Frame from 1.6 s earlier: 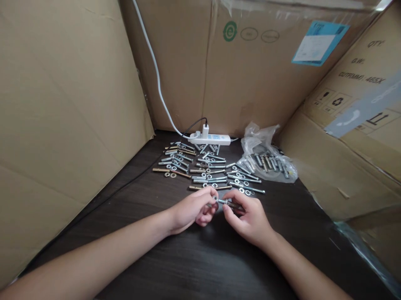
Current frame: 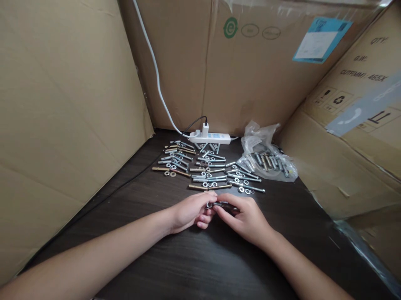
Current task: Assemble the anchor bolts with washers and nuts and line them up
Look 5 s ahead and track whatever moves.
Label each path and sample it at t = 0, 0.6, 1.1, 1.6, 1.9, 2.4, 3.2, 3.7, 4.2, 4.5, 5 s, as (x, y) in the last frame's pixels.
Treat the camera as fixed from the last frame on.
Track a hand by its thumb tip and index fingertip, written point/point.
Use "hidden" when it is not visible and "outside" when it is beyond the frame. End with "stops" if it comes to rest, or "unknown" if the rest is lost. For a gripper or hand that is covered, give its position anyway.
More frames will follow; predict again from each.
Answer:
silver anchor bolt: (248, 187) (248, 187) (248, 187) (248, 187) (248, 187) (248, 187) (254, 195) (254, 196) (252, 192) (252, 191) (250, 188)
silver hex nut: (209, 204) (208, 208) (206, 200) (206, 199) (204, 194) hidden hidden hidden hidden hidden hidden
left hand: (219, 197)/(215, 204) (218, 197)/(216, 207) (222, 200)/(216, 205) (221, 199)/(220, 205) (217, 197)/(216, 201) (220, 208)/(218, 207) (222, 213)/(218, 213) (237, 197)/(236, 194) (238, 193)/(237, 191) (240, 202)/(240, 199) (244, 210)/(247, 209)
right hand: (219, 208)/(211, 203) (221, 208)/(219, 206) (222, 204)/(216, 202) (220, 208)/(217, 198) (225, 203)/(228, 204) (229, 204)/(230, 208) (257, 198)/(255, 199) (258, 198)/(257, 198) (257, 194)/(255, 193) (259, 194)/(256, 193) (259, 191)/(255, 191)

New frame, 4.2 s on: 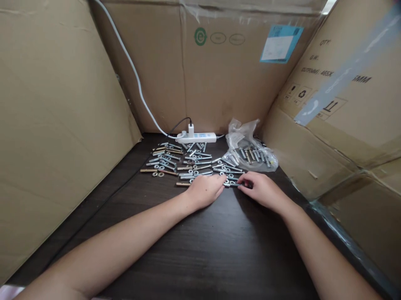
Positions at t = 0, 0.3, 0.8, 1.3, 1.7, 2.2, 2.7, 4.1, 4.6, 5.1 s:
silver anchor bolt: hidden hidden hidden hidden hidden hidden hidden (232, 166) (196, 189) (201, 194)
left hand: (223, 187)/(222, 185) (224, 195)/(224, 192) (228, 202)/(231, 201) (215, 189)/(223, 191) (220, 193)/(223, 197) (222, 196)/(232, 194) (224, 204)/(231, 202) (206, 182)/(212, 176) (188, 184)/(192, 187) (195, 198)/(200, 195)
right hand: (240, 187)/(239, 186) (242, 186)/(240, 185) (241, 183)/(238, 183) (234, 213)/(237, 214) (240, 196)/(237, 196) (241, 185)/(238, 186) (259, 170)/(256, 169) (238, 165)/(242, 168) (204, 189)/(207, 192) (202, 193)/(201, 198)

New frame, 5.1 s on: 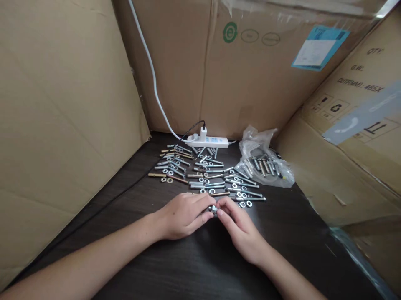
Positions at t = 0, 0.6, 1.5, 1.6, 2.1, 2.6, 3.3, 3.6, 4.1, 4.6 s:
left hand: (211, 214)/(216, 211) (211, 216)/(214, 212) (209, 217)/(214, 213) (209, 219)/(214, 216) (210, 214)/(215, 214) (209, 217)/(211, 218) (211, 215)/(213, 213) (211, 216)/(218, 215) (210, 217)/(214, 217) (210, 215)/(211, 216)
right hand: (219, 211)/(216, 214) (216, 216)/(213, 218) (215, 222)/(213, 220) (215, 220)/(214, 219) (215, 219)/(215, 220) (214, 223)/(213, 222) (215, 222)/(216, 223) stops

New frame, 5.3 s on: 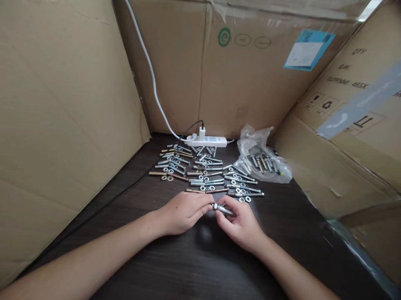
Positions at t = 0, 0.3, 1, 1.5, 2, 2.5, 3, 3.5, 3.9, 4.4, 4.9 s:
left hand: (211, 208)/(211, 214) (209, 208)/(216, 203) (210, 209)/(215, 209) (210, 208)/(209, 212) (210, 207)/(216, 208) (210, 206)/(214, 206) (210, 207)/(215, 208) (210, 206)/(214, 208) (210, 206)/(213, 210) (208, 208)/(216, 207) (210, 208)/(214, 211)

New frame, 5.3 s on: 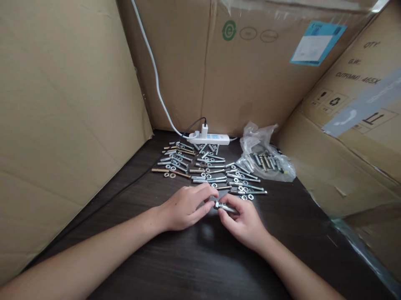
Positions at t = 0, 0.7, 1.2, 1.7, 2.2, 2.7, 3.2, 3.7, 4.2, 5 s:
left hand: (211, 205)/(217, 203) (213, 205)/(214, 211) (210, 206)/(218, 208) (213, 206)/(214, 210) (210, 208)/(218, 208) (212, 207)/(213, 211) (210, 209)/(219, 209) (213, 208)/(214, 213) (210, 209)/(218, 210) (210, 208)/(216, 209)

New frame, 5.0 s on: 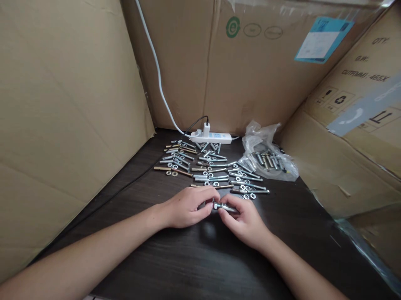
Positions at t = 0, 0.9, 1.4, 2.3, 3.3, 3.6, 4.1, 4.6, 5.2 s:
silver hex nut: (216, 206) (210, 194) (210, 201) (210, 203) (209, 203) (210, 204) hidden hidden (204, 202)
left hand: (212, 206)/(218, 207) (214, 200)/(209, 198) (214, 207)/(214, 202) (217, 213)/(216, 212) (210, 217)/(220, 210) (210, 214)/(214, 209) (222, 201)/(211, 208) (221, 205)/(212, 213) (221, 206)/(216, 210)
right hand: (220, 211)/(219, 214) (218, 210)/(218, 211) (216, 209)/(214, 212) (215, 209)/(216, 215) (216, 210)/(216, 206) (217, 210)/(218, 207) (217, 211)/(218, 209) (215, 214)/(219, 217) (216, 211)/(219, 210)

